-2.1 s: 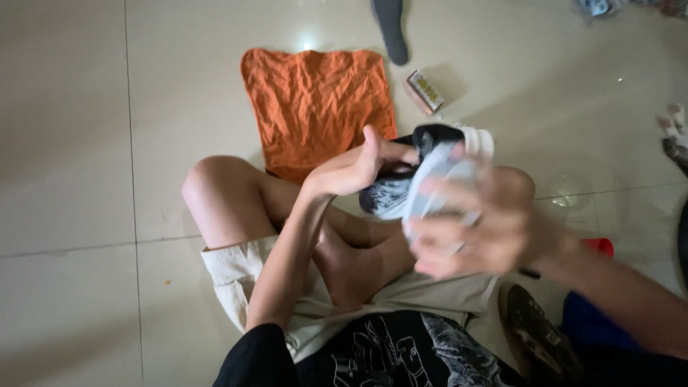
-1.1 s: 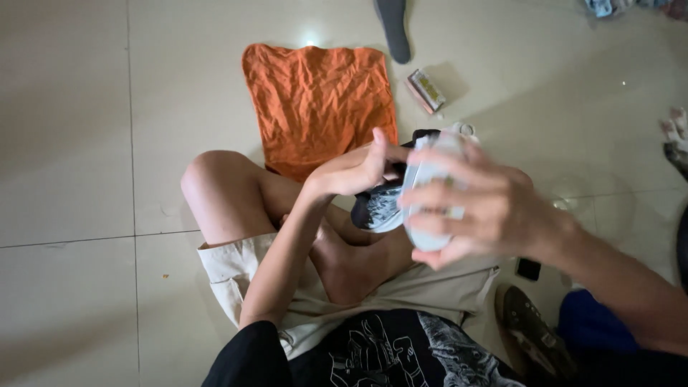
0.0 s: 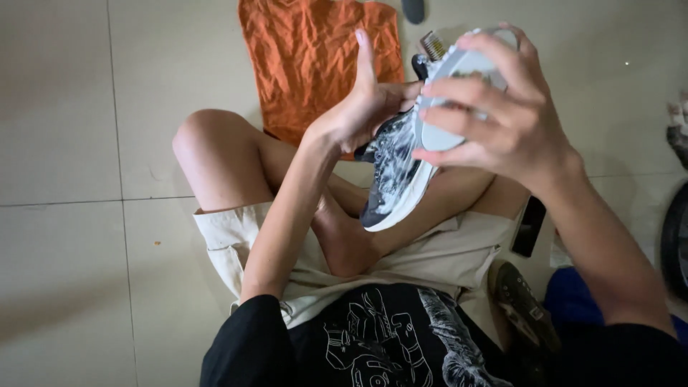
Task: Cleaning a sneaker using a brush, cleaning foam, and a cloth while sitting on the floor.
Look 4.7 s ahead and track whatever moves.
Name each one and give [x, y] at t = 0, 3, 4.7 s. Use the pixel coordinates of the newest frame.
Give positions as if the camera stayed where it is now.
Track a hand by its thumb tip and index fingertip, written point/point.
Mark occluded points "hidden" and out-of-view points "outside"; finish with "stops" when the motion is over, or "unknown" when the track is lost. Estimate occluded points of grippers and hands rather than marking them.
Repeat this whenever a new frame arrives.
black sneaker with white sole: [403, 156] [374, 221] [364, 175]
pale gray oval scrub brush: [464, 90] [412, 196] [414, 156]
left hand: [363, 33]/[461, 88] [357, 161]/[385, 160] [384, 114]/[377, 120]
right hand: [412, 142]/[433, 107] [401, 223]/[400, 192] [392, 171]/[403, 146]

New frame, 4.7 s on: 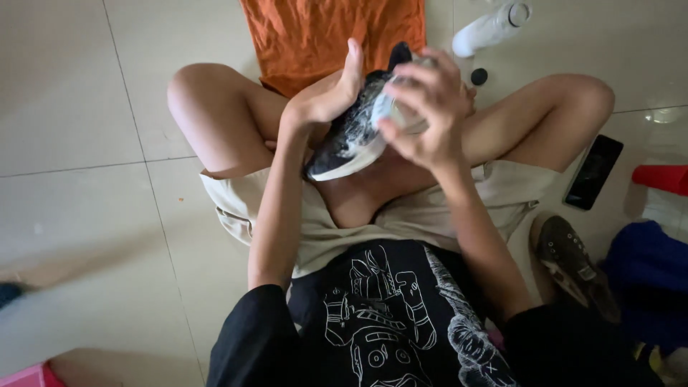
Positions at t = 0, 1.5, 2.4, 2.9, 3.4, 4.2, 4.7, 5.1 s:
black sneaker with white sole: [360, 127] [329, 160] [339, 154] [342, 152] [346, 152] [341, 157] [337, 161] [331, 171]
pale gray oval scrub brush: [402, 101] [352, 149] [374, 123] [378, 111] [382, 102] [379, 122] [377, 121] [364, 131]
left hand: [370, 52]/[377, 59] [321, 98]/[343, 122] [332, 142]/[349, 132] [342, 147]/[340, 142] [341, 145]/[333, 143] [344, 152]/[337, 140] [335, 154]/[340, 140] [333, 158]/[337, 138]
right hand: [376, 122]/[389, 90] [330, 174]/[330, 144] [358, 132]/[357, 109] [360, 121]/[361, 96] [362, 112]/[363, 88] [360, 131]/[359, 106] [358, 134]/[365, 107] [346, 159]/[355, 131]

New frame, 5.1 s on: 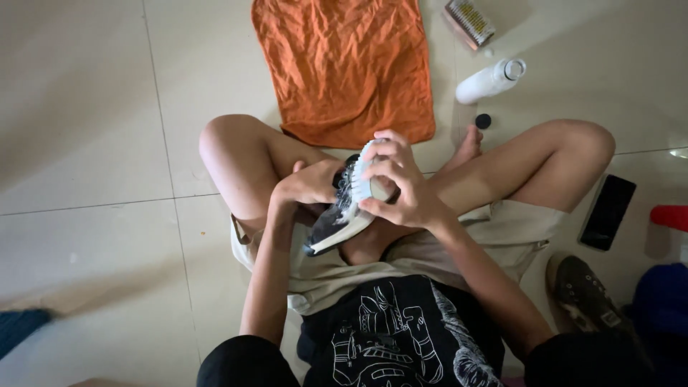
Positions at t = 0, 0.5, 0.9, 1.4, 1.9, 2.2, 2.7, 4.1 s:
black sneaker with white sole: [344, 210] [340, 212] [351, 206] [355, 208] [361, 206] stops
pale gray oval scrub brush: [373, 175] [372, 179] [395, 162] [400, 159] [407, 149] [402, 163] [387, 175] [381, 162]
left hand: [346, 198]/[350, 179] [348, 202]/[347, 185] [345, 202]/[354, 185] [343, 212]/[355, 187] [340, 213]/[356, 191] [341, 214]/[353, 188] [350, 208]/[354, 189] [361, 202]/[364, 185]
right hand: [357, 200]/[365, 175] [354, 209]/[364, 182] [378, 173]/[383, 157] [392, 161]/[390, 147] [408, 144]/[395, 135] [398, 158]/[391, 145] [377, 177]/[377, 159] [371, 171]/[370, 152]

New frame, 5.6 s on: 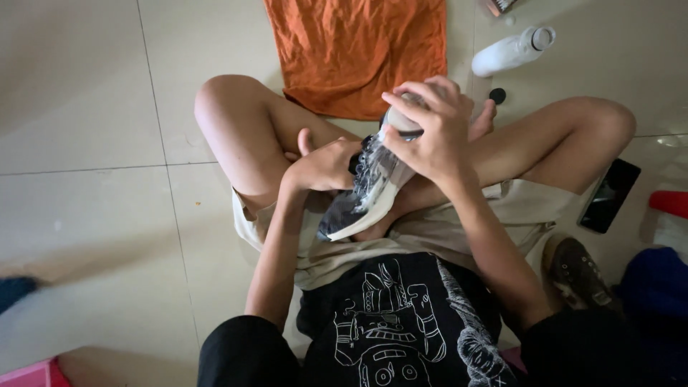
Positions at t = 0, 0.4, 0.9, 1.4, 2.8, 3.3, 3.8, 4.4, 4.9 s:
black sneaker with white sole: [372, 181] [370, 183] [373, 180] [361, 189] [363, 197] [375, 195] [374, 199] [383, 199] [390, 199]
pale gray oval scrub brush: [404, 118] [383, 123] [394, 121] [393, 152] [375, 180] [396, 193] [398, 193] [408, 190] [423, 179]
left hand: [349, 183]/[357, 168] [349, 182]/[359, 167] [350, 181]/[361, 168] [348, 181]/[355, 169] [369, 192]/[359, 182] [381, 192]/[361, 185] [389, 191]/[386, 175] [399, 178]/[381, 174] [402, 184]/[389, 175]
right hand: [385, 131]/[379, 101] [368, 136]/[358, 108] [382, 130]/[374, 102] [382, 167]/[382, 134] [364, 210]/[352, 183] [383, 225]/[375, 197] [382, 235]/[375, 204] [386, 224]/[379, 202] [397, 214]/[392, 197]

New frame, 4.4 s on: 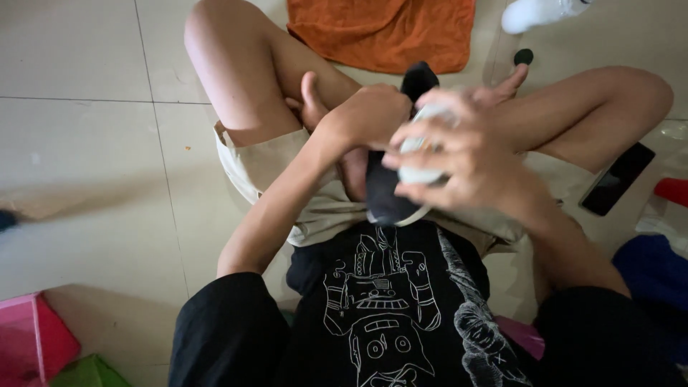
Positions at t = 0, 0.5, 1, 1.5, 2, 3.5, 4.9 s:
black sneaker with white sole: [391, 159] [399, 160] [407, 163] [408, 159] [414, 153] [398, 153] [394, 156]
pale gray oval scrub brush: [426, 148] [443, 138] [449, 125] [455, 123] [464, 120] [445, 102] [448, 104]
left hand: [412, 137]/[392, 132] [414, 144]/[401, 133] [416, 146]/[401, 133] [411, 148]/[399, 131] [418, 141]/[400, 126] [404, 142]/[385, 134] [399, 153]/[383, 144]
right hand: [397, 184]/[391, 159] [408, 175]/[405, 155] [414, 159]/[411, 141] [414, 158]/[415, 143] [415, 161]/[423, 133] [427, 134]/[429, 114] [423, 158]/[431, 141]

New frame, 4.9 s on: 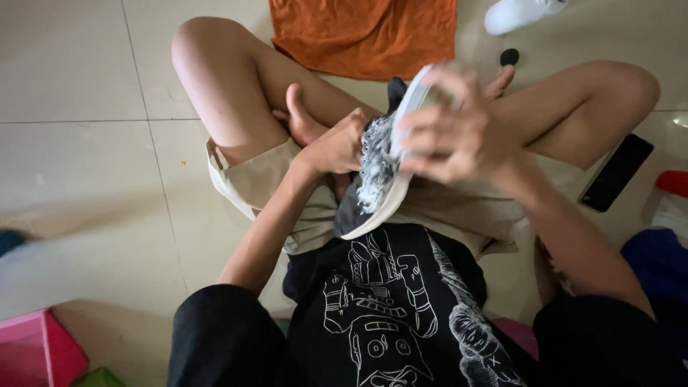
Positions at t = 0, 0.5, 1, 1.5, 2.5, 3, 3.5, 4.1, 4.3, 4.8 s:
black sneaker with white sole: [378, 163] [379, 162] [383, 163] [391, 178] [392, 193] [390, 190] [386, 194] [387, 197] [393, 188] [396, 187]
pale gray oval scrub brush: [421, 112] [428, 106] [430, 102] [430, 127] [426, 124] [418, 132] [411, 148] [407, 141] [417, 116] [425, 112]
left hand: [383, 160]/[367, 152] [386, 158]/[371, 152] [384, 162]/[367, 150] [385, 173]/[389, 159] [377, 202]/[386, 170] [379, 200]/[387, 168] [385, 195]/[384, 173] [387, 200]/[371, 180] [389, 196]/[375, 179] [387, 193]/[373, 178]
right hand: [401, 165]/[407, 148] [409, 164]/[416, 138] [414, 153]/[418, 132] [424, 158]/[415, 131] [420, 130]/[393, 100] [410, 143]/[391, 108] [402, 163]/[387, 128] [388, 176]/[377, 135] [405, 128]/[396, 98] [416, 116]/[396, 94]

